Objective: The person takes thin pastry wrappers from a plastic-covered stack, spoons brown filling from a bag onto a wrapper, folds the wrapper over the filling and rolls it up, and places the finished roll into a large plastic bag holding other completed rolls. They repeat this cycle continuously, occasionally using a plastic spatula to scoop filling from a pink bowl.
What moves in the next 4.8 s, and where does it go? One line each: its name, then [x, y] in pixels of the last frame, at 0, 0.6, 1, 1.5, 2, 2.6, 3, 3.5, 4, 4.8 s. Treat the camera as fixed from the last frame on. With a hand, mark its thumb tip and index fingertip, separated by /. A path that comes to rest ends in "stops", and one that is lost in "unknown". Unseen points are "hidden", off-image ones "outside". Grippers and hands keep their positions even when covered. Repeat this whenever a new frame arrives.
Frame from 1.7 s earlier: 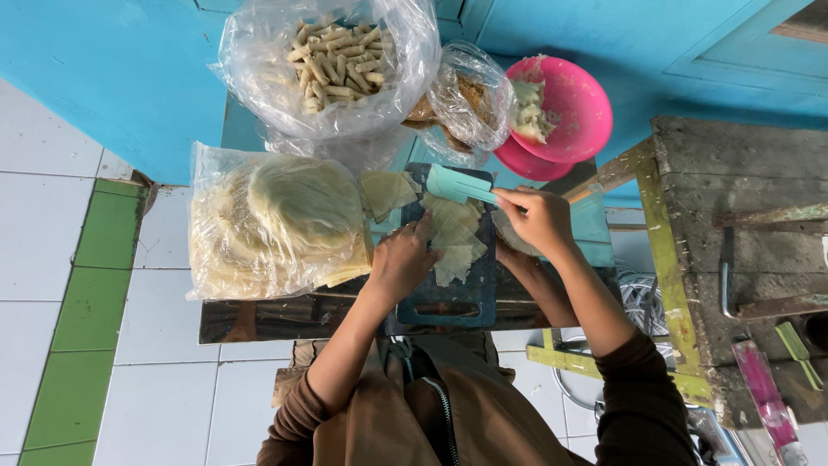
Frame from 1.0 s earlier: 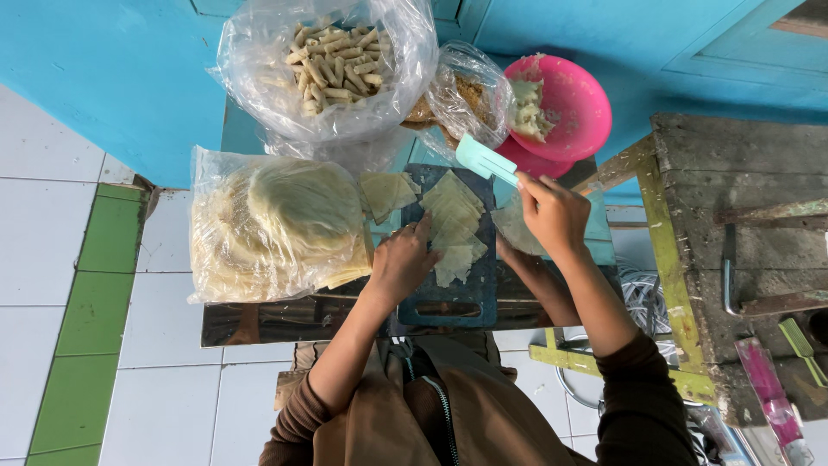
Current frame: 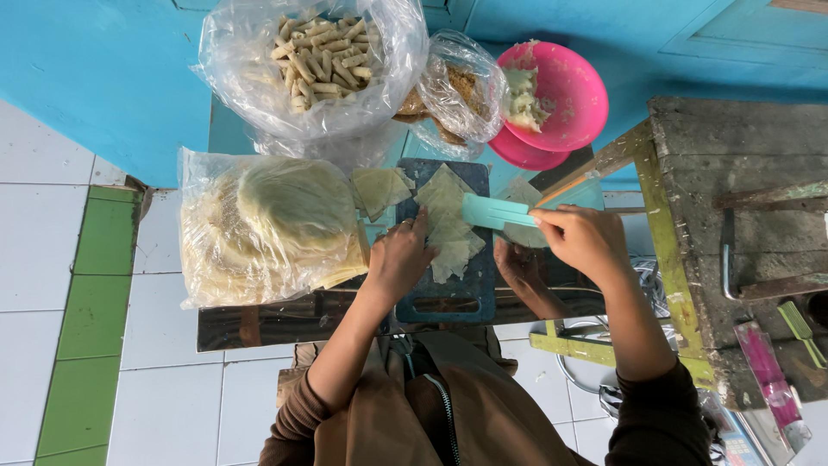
teal plastic spatula: [512, 215] [485, 239] [504, 241] [554, 109] [544, 104] [558, 119] stops
small clear plastic spoon: hidden hidden hidden hidden hidden hidden [477, 130] [476, 118] [495, 107] [469, 265]
left hand: [435, 252]/[422, 207] [424, 254]/[416, 209] [421, 259]/[415, 214] [425, 253]/[415, 245] [428, 254]/[418, 250] [426, 261]/[419, 259] [427, 269]/[420, 266] [424, 268]/[419, 266] [430, 264]/[419, 251] [424, 270]/[413, 243]
right hand: [539, 220]/[532, 212] [522, 240]/[500, 233] [546, 247]/[515, 236] [573, 136]/[579, 111] [568, 151]/[561, 135] [472, 97]/[469, 94] [480, 145]/[485, 133] [489, 117]/[484, 111] [517, 109]/[510, 103] [501, 273]/[496, 262]

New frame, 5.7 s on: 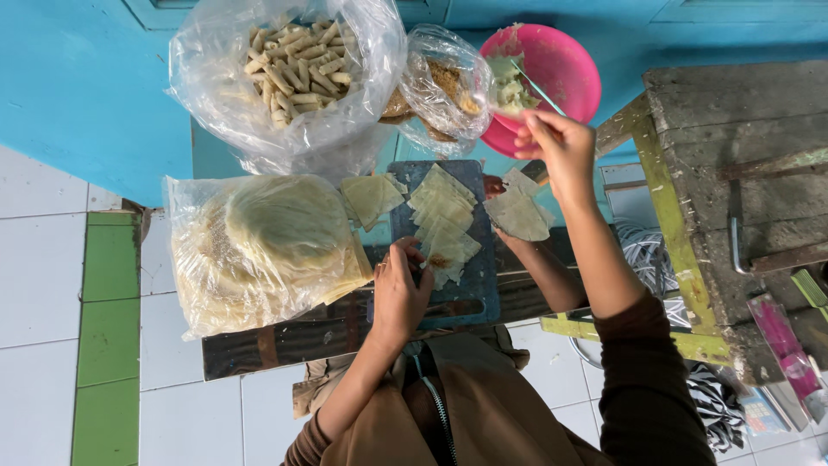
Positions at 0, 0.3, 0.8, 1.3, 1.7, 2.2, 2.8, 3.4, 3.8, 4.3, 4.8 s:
small clear plastic spoon: [497, 110] [479, 111] hidden hidden hidden hidden hidden hidden hidden hidden hidden
thin pastry wrapper (first roll): [450, 256] [450, 256] [440, 259] [434, 258] [431, 256] [432, 257] [427, 255] [429, 256] [426, 254] [430, 261] [421, 259]
left hand: [427, 269]/[416, 243] [431, 275]/[419, 247] [433, 287]/[416, 262] [422, 276]/[412, 259] [430, 281]/[416, 264] [414, 279]/[423, 270] [419, 276]/[423, 262] [417, 283]/[426, 267] [415, 278]/[424, 268] [416, 274]/[425, 266] [424, 266]/[418, 259]
right hand: [531, 121]/[524, 114] [492, 137]/[510, 119] [456, 262]/[470, 253] [447, 261]/[459, 257] [443, 260]/[450, 254] [463, 280]/[449, 261] [444, 268]/[439, 260] [447, 277]/[436, 263] [450, 298]/[434, 262] [441, 261]/[443, 254] [433, 265]/[435, 258]

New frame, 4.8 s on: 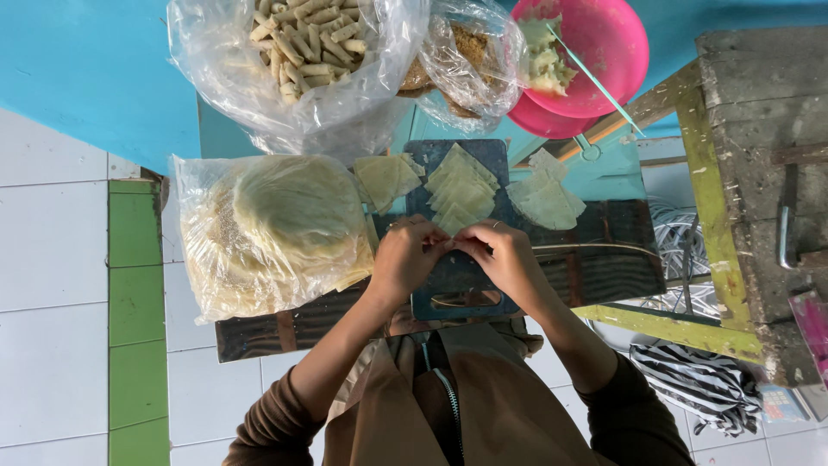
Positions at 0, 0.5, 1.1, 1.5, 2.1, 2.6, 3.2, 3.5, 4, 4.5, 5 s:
thin pastry wrapper (first roll): [450, 239] [452, 241] [451, 245] [451, 244] [447, 242] [455, 241] [459, 242] [456, 238] [497, 245] outside hidden
left hand: [450, 244]/[445, 237] [437, 259]/[442, 248] [441, 240]/[438, 237] [446, 235]/[435, 225] [433, 244]/[437, 235] [446, 239]/[425, 222] [447, 250]/[446, 242] [446, 240]/[444, 233] [447, 237]/[439, 220] [464, 229]/[448, 220] [470, 230]/[458, 221]
right hand: [460, 244]/[462, 236] [467, 253]/[458, 240] [470, 245]/[458, 235] [464, 244]/[460, 234] [466, 249]/[458, 236] [464, 237]/[468, 227] [482, 259]/[466, 237] [481, 258]/[465, 235] [527, 255]/[510, 239] [421, 3]/outside [517, 64]/[526, 52]

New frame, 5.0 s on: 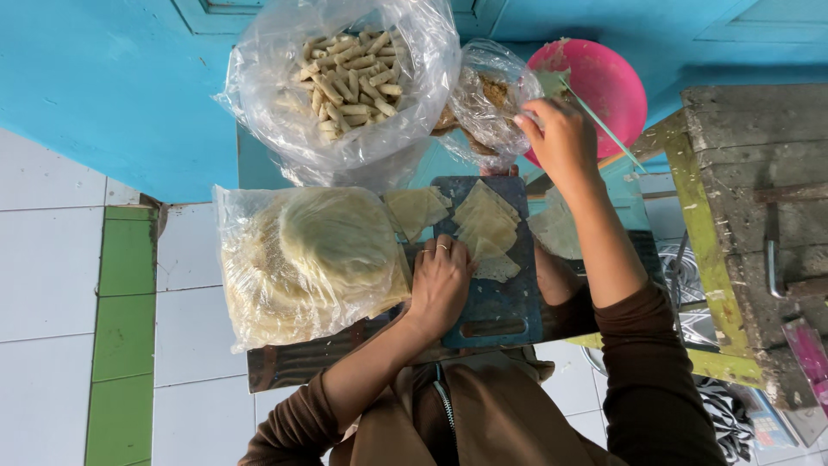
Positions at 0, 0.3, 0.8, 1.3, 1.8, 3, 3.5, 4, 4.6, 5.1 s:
small clear plastic spoon: [512, 114] [504, 120] [515, 107] [517, 103] [512, 237] [509, 108] hidden hidden hidden hidden
thin pastry wrapper (second roll): [495, 267] [495, 267] [495, 267] [495, 267] [495, 267] [495, 267] [482, 274] [469, 276] [463, 277] [461, 274]
left hand: [475, 266]/[463, 257] [472, 261]/[461, 254] [469, 267]/[459, 249] [466, 263]/[458, 245] [473, 274]/[459, 241] [442, 252]/[440, 225] [433, 283]/[428, 259] [433, 291]/[425, 275] [429, 298]/[428, 274] [430, 285]/[431, 278]
right hand: [519, 118]/[527, 107] [509, 121]/[511, 110] [529, 103]/[526, 95] [536, 106]/[534, 94] [542, 247]/[539, 236] [523, 117]/[527, 98] [466, 272]/[479, 265] [460, 277]/[464, 260] [466, 298]/[452, 279] [448, 296]/[443, 268]

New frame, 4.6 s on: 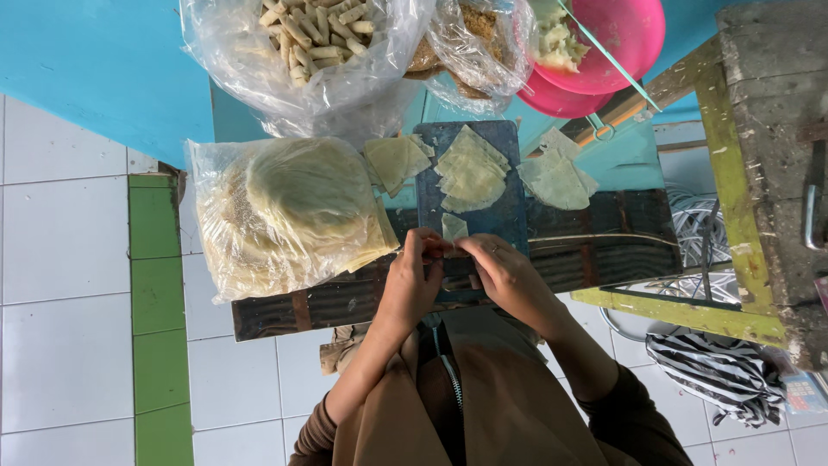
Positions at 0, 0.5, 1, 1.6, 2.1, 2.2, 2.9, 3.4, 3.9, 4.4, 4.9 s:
thin pastry wrapper (second roll): [453, 234] [451, 233] [450, 232] [444, 230] [441, 227] [441, 232] [443, 238] [446, 232] outside hidden hidden
left hand: [440, 260]/[438, 235] [441, 247]/[441, 239] [442, 247]/[439, 240] [438, 241]/[432, 237] [433, 236]/[434, 231] [435, 236]/[434, 231] [435, 235]/[431, 230] [429, 160]/[428, 143] [471, 195]/[453, 181] [470, 190]/[458, 185] [460, 206]/[450, 193]
right hand: [477, 259]/[462, 240] [459, 257]/[452, 229] [457, 243]/[456, 221] [454, 240]/[455, 226] [459, 236]/[451, 225] [451, 232]/[452, 224] [459, 240]/[455, 230] [481, 269]/[452, 228] [450, 9]/[464, 2] [524, 64]/[536, 45] [524, 58]/[527, 51]

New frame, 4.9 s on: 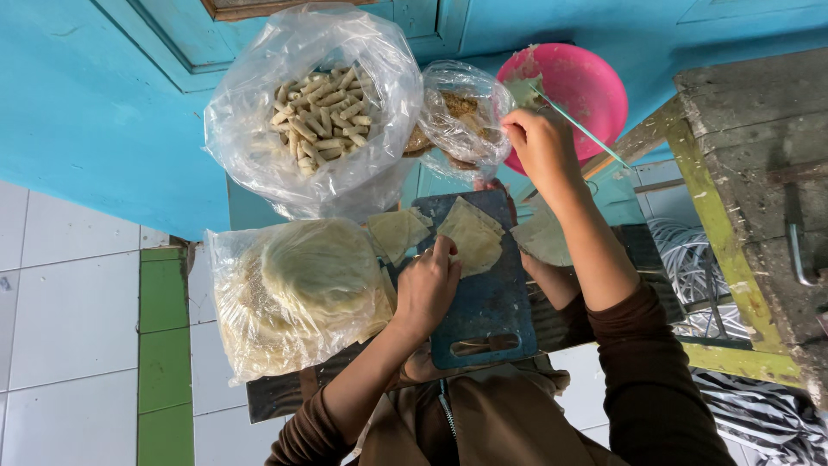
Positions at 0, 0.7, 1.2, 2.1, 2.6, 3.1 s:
small clear plastic spoon: [492, 127] [515, 127] [505, 238] hidden hidden hidden
left hand: [459, 262]/[449, 251] [469, 262]/[452, 244] [482, 257]/[453, 239] [480, 260]/[455, 234] [457, 253]/[461, 239] [459, 258]/[452, 236]
right hand: [504, 129]/[506, 123] [548, 132]/[546, 128] [535, 240]/[531, 232] [553, 191]/[555, 183] [510, 204]/[518, 202] [496, 248]/[506, 239]

